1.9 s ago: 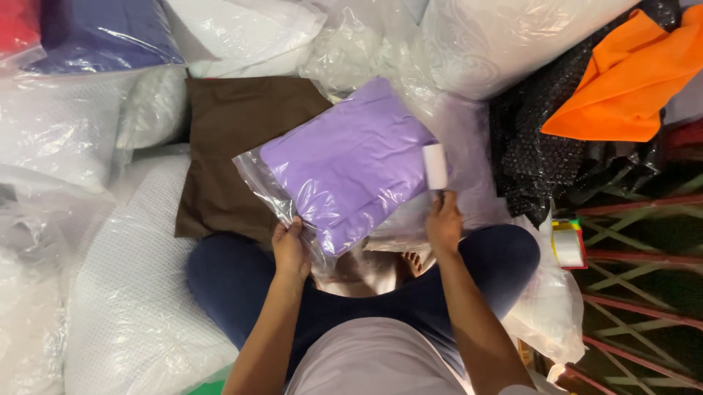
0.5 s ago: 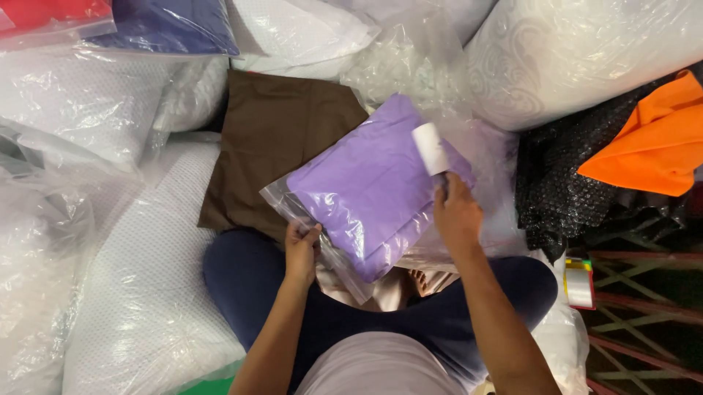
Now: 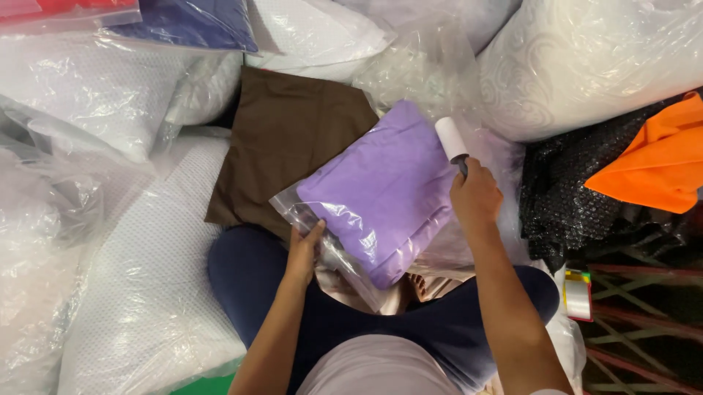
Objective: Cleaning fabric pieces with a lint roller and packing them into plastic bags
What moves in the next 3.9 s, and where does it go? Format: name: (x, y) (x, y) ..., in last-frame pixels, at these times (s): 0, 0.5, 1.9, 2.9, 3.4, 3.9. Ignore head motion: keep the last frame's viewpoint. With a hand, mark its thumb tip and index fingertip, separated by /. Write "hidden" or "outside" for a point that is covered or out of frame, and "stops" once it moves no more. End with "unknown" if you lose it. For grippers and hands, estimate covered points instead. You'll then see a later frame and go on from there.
purple cushion in clear zip bag: (376, 197) (383, 202) (389, 199) (385, 186) (377, 187) (373, 188)
white lint roller with gray handle: (454, 147) (392, 144) (300, 219) (423, 205) (465, 147) (465, 167)
left hand: (325, 219)/(316, 214) (324, 220)/(312, 214) (309, 224)/(311, 215) (333, 230)/(333, 224) (332, 234)/(334, 229) (325, 233)/(329, 230)
right hand: (455, 178)/(461, 167) (408, 162)/(408, 157) (332, 235)/(325, 224) (429, 237)/(431, 225) (463, 178)/(469, 174) (466, 196)/(468, 192)

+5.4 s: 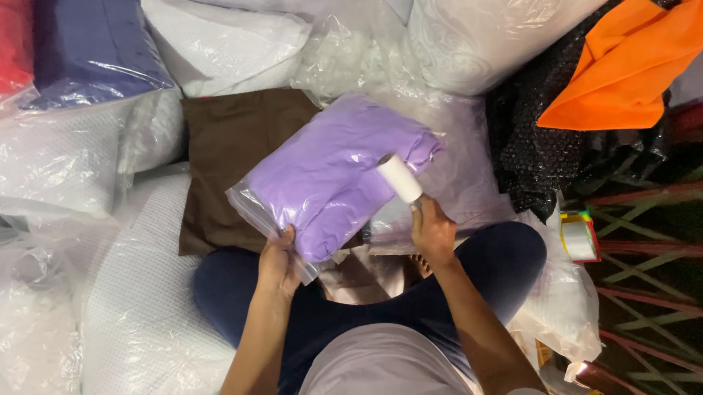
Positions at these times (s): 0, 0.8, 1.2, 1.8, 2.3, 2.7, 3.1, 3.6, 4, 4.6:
purple cushion in clear zip bag: (332, 178) (309, 153) (331, 166) (310, 178) (313, 187) (316, 189) (313, 184) (313, 184) (310, 177) (334, 160)
white lint roller with gray handle: (405, 187) (439, 181) (362, 219) (426, 165) (551, 81) outside outside stops
left hand: (292, 226)/(288, 218) (270, 176)/(252, 160) (305, 225)/(303, 211) (241, 212)/(218, 193) (259, 235)/(261, 227) (258, 240)/(272, 236) (251, 241)/(258, 235) (250, 243)/(256, 243) (251, 225)/(223, 222) (241, 167)/(198, 148)
right hand: (417, 205)/(423, 198) (437, 204)/(443, 195) (386, 224)/(389, 216) (421, 194)/(428, 184) (528, 119)/(548, 106) outside outside (424, 203)/(429, 181) (378, 257)/(380, 241) (446, 167)/(467, 134)

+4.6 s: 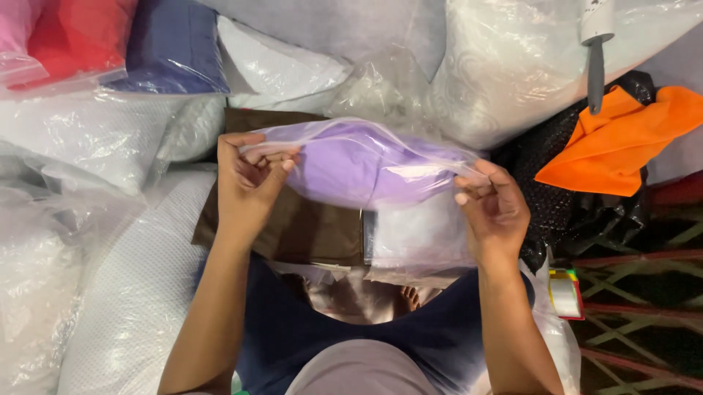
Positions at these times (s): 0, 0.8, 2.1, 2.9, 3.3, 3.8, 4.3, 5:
purple cushion in clear zip bag: (368, 168) (353, 189) (340, 189) (335, 183) (336, 183) (346, 187) stops
left hand: (291, 159)/(261, 137) (260, 139)/(236, 132) (402, 183)/(401, 170) (409, 175)/(404, 169) (412, 174)/(406, 170) (376, 174)/(375, 162) (382, 168)/(377, 169) (381, 165)/(377, 169)
right hand: (459, 192)/(479, 167) (457, 161)/(467, 154) (460, 180)/(461, 183) (445, 180)/(446, 172) (437, 182)/(439, 172) (438, 181)/(442, 171) (431, 175)/(433, 180) (417, 176)/(421, 177)

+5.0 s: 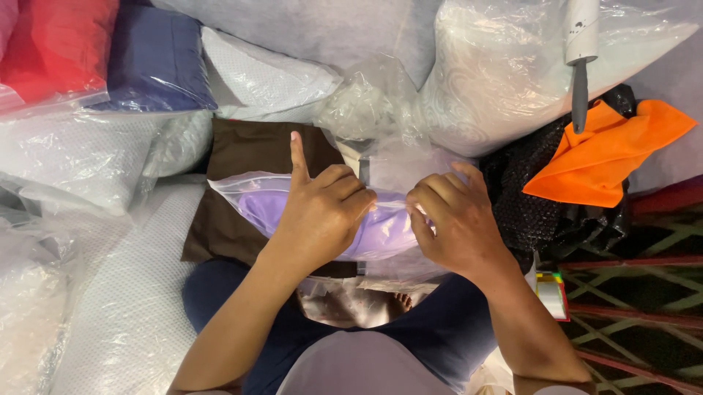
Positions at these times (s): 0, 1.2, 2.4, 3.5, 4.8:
left hand: (372, 195)/(369, 199) (357, 197)/(354, 197) (266, 191)/(258, 180) (274, 172)/(263, 170) (280, 180)/(278, 177)
right hand: (408, 204)/(413, 206) (395, 201)/(396, 207) (396, 204)/(395, 202) (385, 192)/(387, 195) (373, 199)/(373, 196)

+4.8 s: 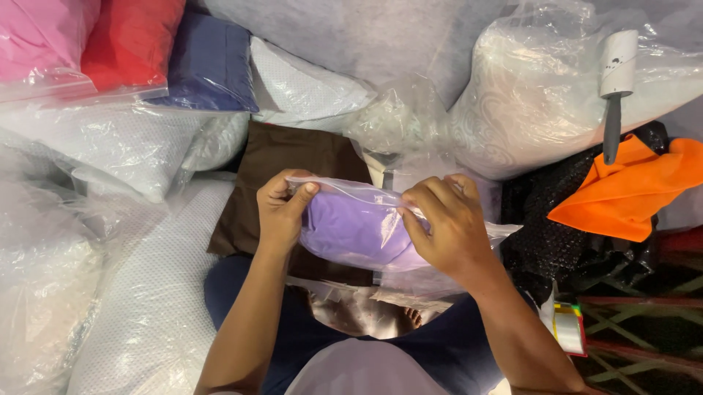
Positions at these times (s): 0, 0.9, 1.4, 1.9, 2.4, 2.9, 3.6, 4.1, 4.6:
purple cushion in clear zip bag: (376, 227) (375, 227) (376, 230) (376, 235) (375, 238) stops
left hand: (315, 181)/(313, 179) (313, 182)/(314, 181) (318, 183)/(319, 181) (322, 188)/(321, 187) (326, 191)/(326, 189) (327, 193)/(328, 189) (332, 196)/(333, 191) (331, 198)/(332, 191) (327, 195)/(327, 194)
right hand: (403, 207)/(404, 204) (395, 204)/(396, 207) (392, 203)/(392, 209) (381, 204)/(382, 209) (375, 204)/(377, 208) (370, 205)/(369, 207) (351, 208)/(354, 202) (348, 201)/(349, 207) (341, 198)/(342, 204)

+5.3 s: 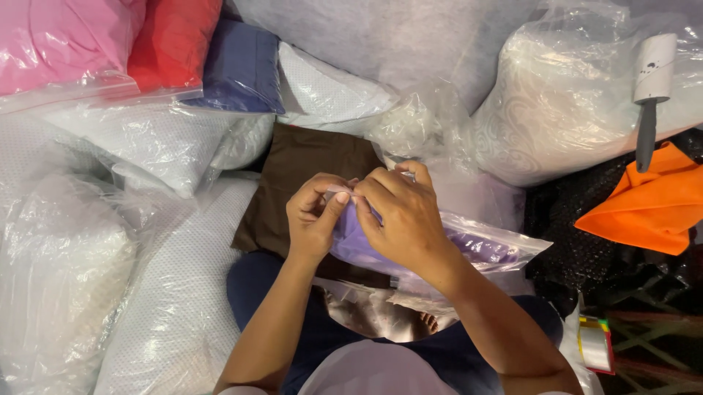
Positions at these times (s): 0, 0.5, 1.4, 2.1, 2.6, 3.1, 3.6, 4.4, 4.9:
purple cushion in clear zip bag: (404, 239) (387, 229) (402, 203) (371, 230) (369, 226) (371, 228) (369, 232) (387, 215) (388, 213)
left hand: (347, 193)/(349, 193) (319, 184)/(322, 189) (319, 144)/(312, 150) (322, 229)/(272, 217) (348, 231)/(337, 206) (348, 238)/(339, 213) (311, 237)/(286, 221) (314, 246)/(276, 232) (363, 235)/(354, 210)
right hand: (359, 195)/(361, 199) (415, 205)/(416, 207) (513, 211)/(523, 212) (392, 253)/(400, 223) (373, 238)/(381, 209) (381, 241)/(386, 214) (412, 237)/(435, 220) (434, 228)/(470, 216) (397, 237)/(414, 212)

